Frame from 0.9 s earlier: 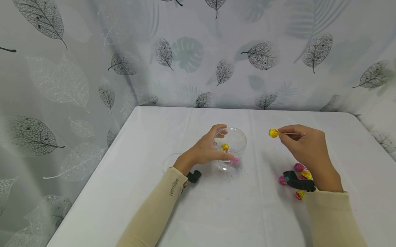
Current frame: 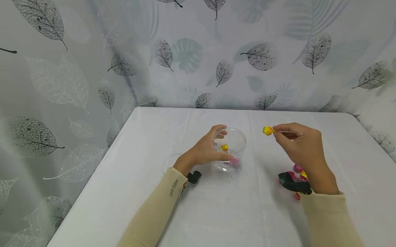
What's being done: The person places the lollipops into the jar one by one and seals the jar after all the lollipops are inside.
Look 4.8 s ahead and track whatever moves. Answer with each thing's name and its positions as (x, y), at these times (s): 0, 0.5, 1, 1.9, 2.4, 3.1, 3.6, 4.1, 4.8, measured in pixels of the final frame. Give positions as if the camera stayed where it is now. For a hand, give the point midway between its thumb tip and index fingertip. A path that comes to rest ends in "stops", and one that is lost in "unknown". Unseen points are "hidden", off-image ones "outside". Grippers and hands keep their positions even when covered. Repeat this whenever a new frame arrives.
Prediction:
yellow lollipop: (269, 130) (265, 129) (260, 129) (251, 133) (246, 136) (241, 140) (238, 143) (238, 146) (231, 152)
right hand: (277, 129) (274, 129) (270, 129) (262, 133) (257, 135) (250, 140) (246, 144) (245, 146) (249, 141)

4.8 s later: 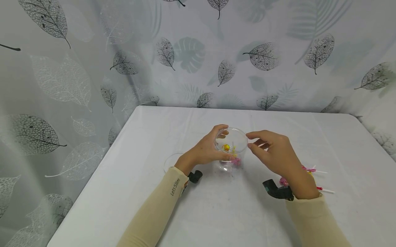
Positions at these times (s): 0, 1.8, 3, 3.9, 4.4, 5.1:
pink lollipop: hidden (300, 163) (293, 148) (289, 144) (286, 143) (282, 141)
right hand: (251, 141) (310, 164) (300, 148) (296, 144) (293, 143) (289, 141)

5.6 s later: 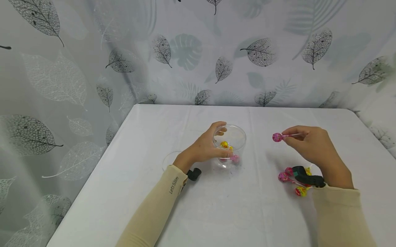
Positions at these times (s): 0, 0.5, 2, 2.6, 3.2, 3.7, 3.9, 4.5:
pink lollipop: (277, 137) (275, 137) (267, 136) (263, 136) (255, 137) (251, 138) (249, 138) (242, 139)
right hand: (284, 137) (281, 136) (275, 136) (271, 135) (264, 137) (259, 138) (256, 138) (249, 140)

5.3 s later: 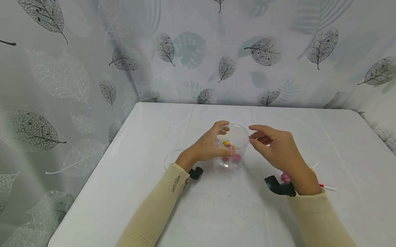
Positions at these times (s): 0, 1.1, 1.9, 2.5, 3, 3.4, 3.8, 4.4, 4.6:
yellow lollipop: (309, 173) (309, 173) (309, 173) (304, 164) (300, 156) (300, 148) (296, 142) (292, 138) (291, 138)
right hand: (253, 135) (319, 148) unknown

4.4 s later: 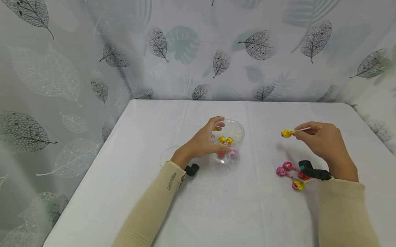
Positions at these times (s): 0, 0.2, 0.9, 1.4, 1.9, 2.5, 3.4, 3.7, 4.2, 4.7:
yellow lollipop: (287, 133) (285, 132) (280, 130) (278, 129) (275, 127) (270, 126) (262, 126) (261, 125) (257, 127) (253, 128)
right hand: (297, 131) (295, 130) (290, 129) (289, 126) (287, 125) (282, 124) (274, 124) (273, 124) (268, 125) (264, 126)

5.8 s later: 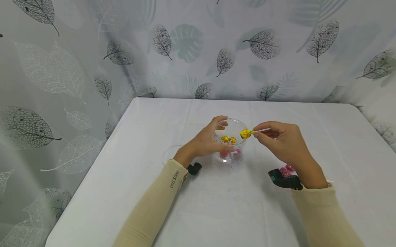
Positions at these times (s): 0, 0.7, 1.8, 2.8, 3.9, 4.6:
yellow lollipop: (246, 134) (242, 136) (239, 147) stops
right hand: (257, 133) (252, 135) (256, 132) (327, 177) (325, 183) (321, 172)

